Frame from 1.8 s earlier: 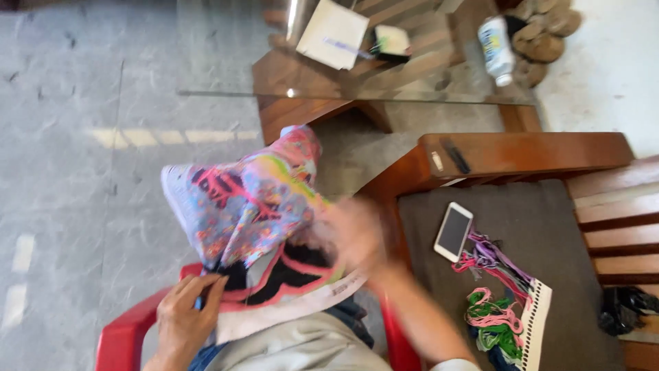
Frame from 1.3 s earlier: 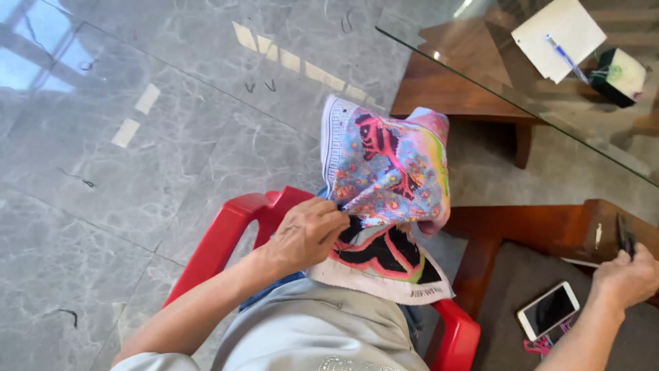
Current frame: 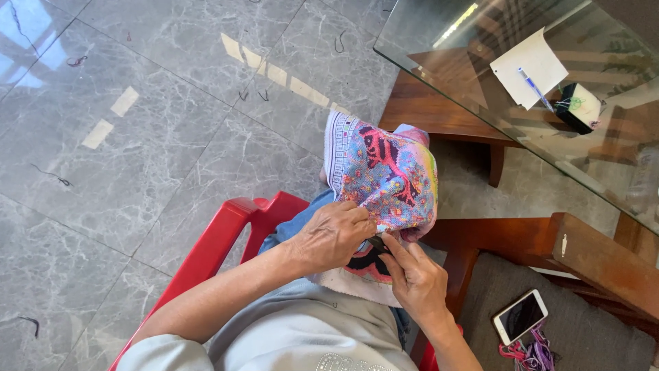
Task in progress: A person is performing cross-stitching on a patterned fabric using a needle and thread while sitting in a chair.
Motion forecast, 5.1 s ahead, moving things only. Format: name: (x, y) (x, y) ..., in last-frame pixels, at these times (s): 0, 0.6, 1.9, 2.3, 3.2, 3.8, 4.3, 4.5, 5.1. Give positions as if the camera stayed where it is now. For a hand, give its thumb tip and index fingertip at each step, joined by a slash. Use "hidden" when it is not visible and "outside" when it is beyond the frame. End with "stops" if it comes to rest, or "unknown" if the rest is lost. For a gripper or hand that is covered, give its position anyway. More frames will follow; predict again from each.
colorful cross-stitch fabric: (379, 201) (385, 200) (420, 201) (444, 200) (387, 210) (395, 236) stops
black thread snips: (378, 245) (380, 245) (609, 257) (595, 264) (585, 253) stops
needle with black thread: hidden hidden hidden hidden (338, 215) (359, 238) (360, 193) (381, 186) (444, 236)
left hand: (366, 228)/(364, 236) (369, 229)/(364, 237) (359, 211)/(361, 208) (343, 207)/(343, 208) (334, 215)/(332, 215) (350, 238)/(357, 238) (344, 192)/(346, 195) (362, 189)/(362, 191) (435, 224)/(434, 193)
right hand: (385, 255)/(387, 235) (384, 255)/(387, 235) (594, 265)/(605, 265) (595, 265)/(602, 269) (353, 229)/(353, 218) (352, 238)/(353, 225) (375, 249)/(376, 238) (409, 244)/(402, 225) (500, 248)/(499, 245)

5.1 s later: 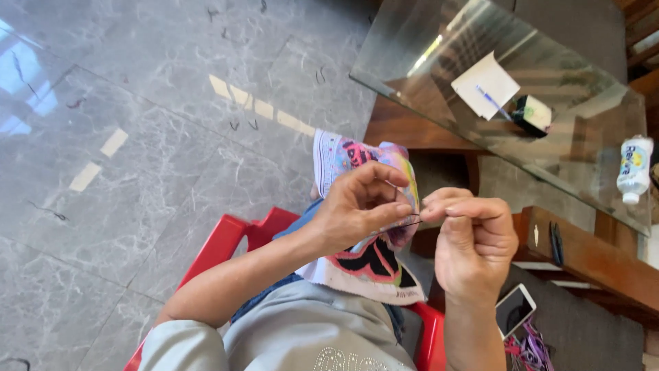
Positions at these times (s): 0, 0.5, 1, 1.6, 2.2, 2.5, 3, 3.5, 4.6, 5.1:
colorful cross-stitch fabric: (369, 218) (364, 209) (373, 212) (378, 209) stops
needle with black thread: (412, 216) (405, 233) (401, 245) (382, 272) (391, 266) (392, 264) (392, 262) (390, 264) hidden (368, 358)
left hand: (405, 210)/(402, 184) (348, 238)/(320, 214) (356, 273)/(362, 256) (372, 282)/(378, 273) (377, 283)/(382, 274) (376, 283)/(380, 274) (381, 269)/(385, 261) (382, 267)/(387, 260) (387, 277)/(392, 261) (386, 283)/(388, 262)
right hand: (454, 217)/(454, 215) (494, 236)/(495, 235) (413, 251)/(405, 246) (396, 282)/(388, 268) (396, 275)/(395, 266) (400, 274)/(395, 265) (399, 269)/(398, 263) (396, 272)/(394, 264) (387, 274)/(382, 273) outside

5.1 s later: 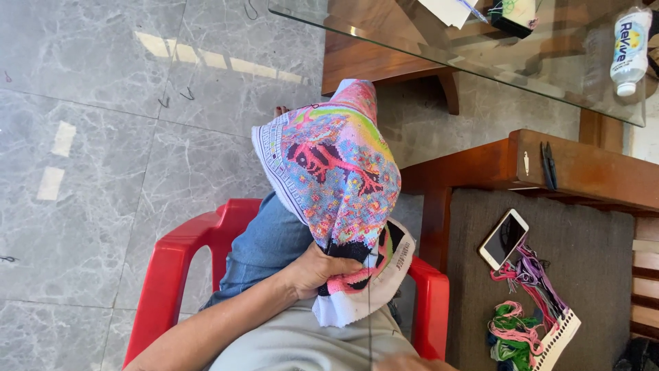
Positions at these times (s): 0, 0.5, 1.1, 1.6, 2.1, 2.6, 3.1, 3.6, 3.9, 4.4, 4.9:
needle with black thread: (370, 325) (399, 278) (371, 256) stops
left hand: (368, 270)/(367, 243) (360, 270)/(363, 252) (359, 269)/(362, 253) (360, 269)/(364, 253) (360, 254)/(363, 242) (360, 255)/(364, 244) stops
right hand: (404, 360)/(409, 357) (408, 294)/(404, 291) (380, 263)/(376, 253) (382, 260)/(376, 253) (374, 261)/(373, 257) stops

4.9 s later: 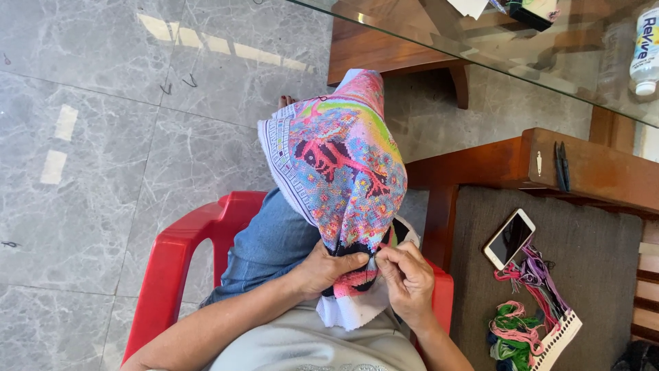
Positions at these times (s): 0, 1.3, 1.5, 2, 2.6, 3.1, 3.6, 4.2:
needle with black thread: (374, 256) (376, 256) (363, 254) (387, 222) (435, 215) (375, 257) stops
left hand: (368, 257)/(371, 239) (372, 269)/(374, 244) (373, 269)/(373, 243) (376, 271)/(375, 239) (370, 275)/(375, 250) (364, 260)/(370, 245) stops
right hand: (379, 259)/(377, 255) (381, 262)/(381, 257) (376, 252)/(369, 256) (403, 212)/(396, 218) (468, 213)/(467, 209) (387, 264)/(380, 256) stops

